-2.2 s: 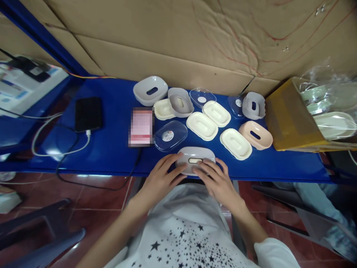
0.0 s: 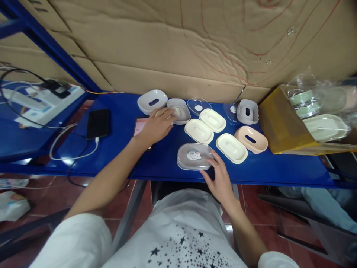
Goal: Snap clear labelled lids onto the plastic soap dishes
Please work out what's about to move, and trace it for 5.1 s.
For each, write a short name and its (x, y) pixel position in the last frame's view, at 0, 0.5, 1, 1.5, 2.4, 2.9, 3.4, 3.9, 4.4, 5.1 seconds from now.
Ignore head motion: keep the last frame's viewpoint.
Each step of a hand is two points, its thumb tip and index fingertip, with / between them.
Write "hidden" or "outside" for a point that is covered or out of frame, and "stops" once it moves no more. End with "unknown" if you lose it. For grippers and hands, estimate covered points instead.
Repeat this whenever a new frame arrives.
grey slotted soap dish: (195, 158) (202, 139) stops
grey slotted soap dish: (178, 111) (204, 140) (225, 152) (197, 157) (193, 165) (195, 164) (197, 165) (198, 167) (194, 165) (195, 166)
cream oval tray: (165, 117) (165, 117) (170, 116) (149, 143) hidden hidden hidden hidden hidden hidden
clear labelled lid: (195, 156) (199, 146) (202, 137) stops
clear labelled lid: (199, 106) (199, 106) (199, 106) (199, 106) (199, 106) (199, 106) (199, 106) (205, 173) (195, 164) (195, 165)
left hand: (171, 124)/(178, 120) (183, 149)/(182, 148) (171, 129)/(175, 122) (151, 159)/(150, 152) (184, 179)/(187, 160) (187, 179)/(191, 157) (186, 117)/(189, 112) (184, 179)/(180, 183) (192, 178)/(191, 157) (189, 179)/(190, 160)
right hand: (203, 171)/(204, 159) (202, 171)/(229, 148) (220, 166)/(232, 150) (196, 177)/(201, 159) (198, 180)/(191, 164) (197, 178)/(195, 163) (199, 179)/(199, 162) (204, 195)/(218, 181) (207, 179)/(201, 164) (205, 181)/(202, 167)

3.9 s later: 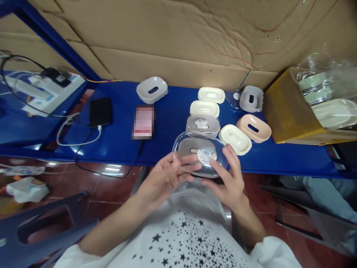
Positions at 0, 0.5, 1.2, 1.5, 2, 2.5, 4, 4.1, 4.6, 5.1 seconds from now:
grey slotted soap dish: (196, 152) (194, 153) (195, 154) (195, 154) (193, 155) (193, 153) (174, 126) (174, 122) stops
peach slotted soap dish: (254, 128) (254, 128) (254, 128) (254, 128) (254, 128) (254, 128) (254, 128) (254, 128) (252, 129) (214, 116)
cream oval tray: (235, 139) (235, 139) (235, 139) (235, 139) (235, 139) (235, 139) (235, 139) (227, 134) (207, 150) (194, 149)
clear labelled lid: (201, 155) (194, 151) (195, 152) (195, 152) (194, 153) (193, 152) (173, 123) (174, 120) stops
left hand: (181, 161)/(178, 167) (191, 165)/(191, 145) (189, 166)/(190, 148) (190, 166)/(192, 147) (187, 169)/(187, 150) (187, 166)/(187, 149) (174, 141)/(168, 126) (176, 139)/(170, 121) (195, 160)/(199, 153) (184, 162)/(186, 151)
right hand: (202, 180)/(215, 165) (206, 167)/(201, 152) (205, 169)/(201, 155) (206, 168)/(204, 153) (201, 168)/(200, 155) (204, 167)/(199, 153) (214, 132)/(212, 121) (223, 140)/(225, 130) (248, 139)/(247, 131) (216, 144)/(216, 132)

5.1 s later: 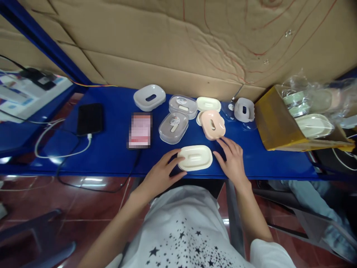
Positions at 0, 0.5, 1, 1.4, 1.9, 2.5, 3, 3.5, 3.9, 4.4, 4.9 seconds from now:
peach slotted soap dish: (213, 124) (217, 137) (190, 158) (190, 157) (191, 159) (188, 164) (223, 146) (246, 133) stops
grey slotted soap dish: (244, 110) (244, 110) (244, 110) (244, 110) (244, 110) (244, 110) (244, 110) (244, 110) (242, 109) (212, 132) (213, 142)
cream oval tray: (195, 158) (187, 159) hidden hidden hidden hidden hidden hidden hidden hidden hidden
cream oval tray: (200, 119) (200, 119) (200, 119) (200, 119) (200, 119) (200, 119) (200, 119) (197, 136) (198, 143) (197, 144) (191, 166)
clear labelled lid: (249, 124) (249, 124) (249, 124) (246, 126) (227, 145) (189, 162) (223, 144) (247, 131) stops
left hand: (184, 171)/(185, 159) (181, 168)/(182, 150) (183, 172)/(185, 155) (182, 170)/(185, 155) (182, 171)/(185, 154) (184, 175)/(183, 150) (183, 172)/(185, 151) (180, 168)/(184, 150) (182, 168)/(190, 153) (186, 165)/(193, 153) (178, 175)/(178, 174)
right hand: (215, 152)/(215, 140) (222, 153)/(221, 144) (201, 171)/(197, 162) (235, 134)/(245, 123) (224, 155)/(229, 140) (198, 177)/(188, 166) (225, 156)/(227, 142) (203, 140)/(200, 138) (234, 113)/(243, 110) (225, 139)/(224, 140) (215, 151)/(217, 135)

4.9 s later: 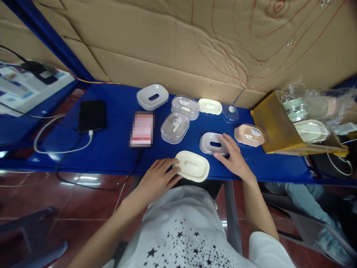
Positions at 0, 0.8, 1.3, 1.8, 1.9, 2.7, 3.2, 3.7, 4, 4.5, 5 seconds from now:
grey slotted soap dish: (215, 144) (188, 155) (189, 155) (190, 157) (190, 157) (211, 136) (227, 122) stops
grey slotted soap dish: (153, 97) (153, 97) (153, 97) (153, 97) (153, 97) (153, 97) (153, 97) (150, 88) (189, 154) (204, 156) (206, 158)
cream oval tray: (210, 106) (210, 106) (210, 106) (210, 106) (210, 106) (210, 106) (209, 107) (207, 139) (208, 158) hidden hidden
clear labelled lid: (230, 113) (230, 113) (222, 130) (211, 135) (211, 135) (212, 133) (228, 119) stops
left hand: (179, 175)/(179, 173) (183, 168)/(185, 153) (181, 168)/(184, 153) (181, 167)/(184, 152) (181, 168)/(182, 148) (179, 164)/(179, 145) (159, 125)/(161, 112) (154, 108)/(147, 100) (186, 174)/(185, 162) (200, 172)/(200, 160) (155, 114)/(156, 104)
right hand: (216, 152)/(218, 136) (207, 146)/(203, 134) (213, 129)/(222, 127) (209, 147)/(212, 133) (209, 147)/(212, 133) (216, 146)/(215, 131) (203, 117)/(201, 109) (205, 150)/(199, 145) (208, 170)/(202, 159) (215, 165)/(212, 149) (212, 171)/(212, 161)

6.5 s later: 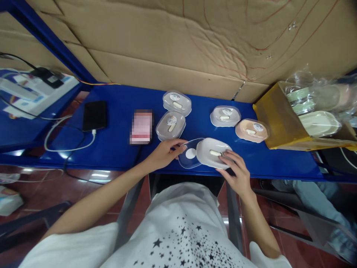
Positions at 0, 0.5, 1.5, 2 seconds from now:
grey slotted soap dish: (214, 153) (204, 157) (193, 159) (191, 157)
clear labelled lid: (191, 153) (194, 140) (193, 156) (190, 155)
left hand: (189, 148)/(189, 145) (181, 143)/(188, 141) (190, 175)/(189, 169) (186, 172)/(191, 148)
right hand: (219, 168)/(220, 157) (212, 172)/(210, 160) (205, 173)/(200, 165) (206, 171)/(194, 166)

